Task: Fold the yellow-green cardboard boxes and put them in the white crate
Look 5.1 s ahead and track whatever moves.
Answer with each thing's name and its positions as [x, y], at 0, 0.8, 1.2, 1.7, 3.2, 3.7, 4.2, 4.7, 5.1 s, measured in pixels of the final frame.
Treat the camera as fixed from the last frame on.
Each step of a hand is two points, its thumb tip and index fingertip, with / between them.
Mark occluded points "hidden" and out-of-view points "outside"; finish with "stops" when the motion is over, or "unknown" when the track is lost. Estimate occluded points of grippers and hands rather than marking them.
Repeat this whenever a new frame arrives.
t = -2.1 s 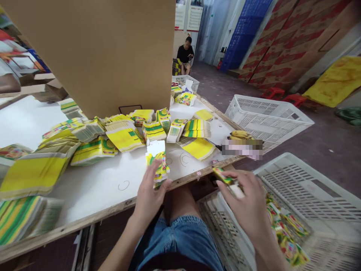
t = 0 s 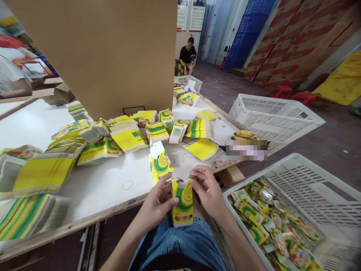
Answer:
yellow-green cardboard box: [183, 200] [185, 201] [246, 186] hidden hidden hidden hidden hidden hidden
yellow-green cardboard box: [161, 164] [161, 164] [163, 164] [174, 170] [182, 203] [182, 197] [183, 197] [193, 194] hidden
yellow-green cardboard box: hidden hidden hidden [163, 165] [163, 165] [163, 165] [163, 165] [163, 165] [173, 172]
left hand: [180, 198]/[176, 174] [184, 198]/[181, 178] [175, 184]/[172, 167] [165, 179]/[160, 165] [177, 198]/[171, 171] [182, 193]/[183, 175] [183, 194]/[183, 175] [185, 190]/[183, 172] [177, 188]/[174, 168]
right hand: [195, 177]/[193, 173] [188, 181]/[183, 177] [227, 180]/[228, 173] [183, 172]/[184, 168] [187, 180]/[184, 188] [186, 184]/[184, 174] [184, 190]/[185, 177] [205, 183]/[203, 175] [187, 172]/[190, 165]

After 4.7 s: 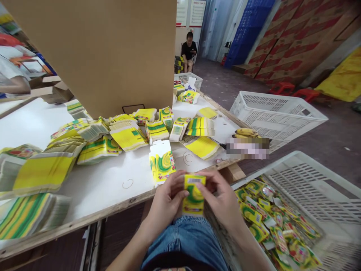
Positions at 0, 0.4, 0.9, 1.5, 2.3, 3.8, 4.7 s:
yellow-green cardboard box: [162, 163] [173, 171] [171, 184] [173, 185] [182, 202] [263, 190] hidden
yellow-green cardboard box: hidden hidden [154, 165] [154, 165] [154, 165] [172, 170] [173, 184]
left hand: [185, 189]/[183, 172] [177, 187]/[175, 167] [165, 176]/[174, 169] [170, 178]/[172, 169] [179, 201]/[174, 174] [176, 183]/[174, 165] [171, 180]/[175, 167]
right hand: [205, 182]/[204, 174] [188, 171]/[191, 164] [178, 178]/[179, 174] [178, 184]/[177, 181] [189, 180]/[188, 188] [199, 172]/[200, 167] [178, 183]/[178, 177]

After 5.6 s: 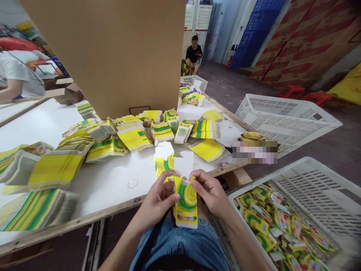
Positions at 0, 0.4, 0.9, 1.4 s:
yellow-green cardboard box: [186, 200] [185, 196] [187, 197] [227, 189]
left hand: [181, 195]/[179, 178] [182, 193]/[180, 174] [184, 193]/[183, 173] [188, 188]/[188, 171]
right hand: [192, 182]/[189, 182] [202, 173]/[198, 170] [190, 184]/[190, 176] [232, 182]/[232, 179]

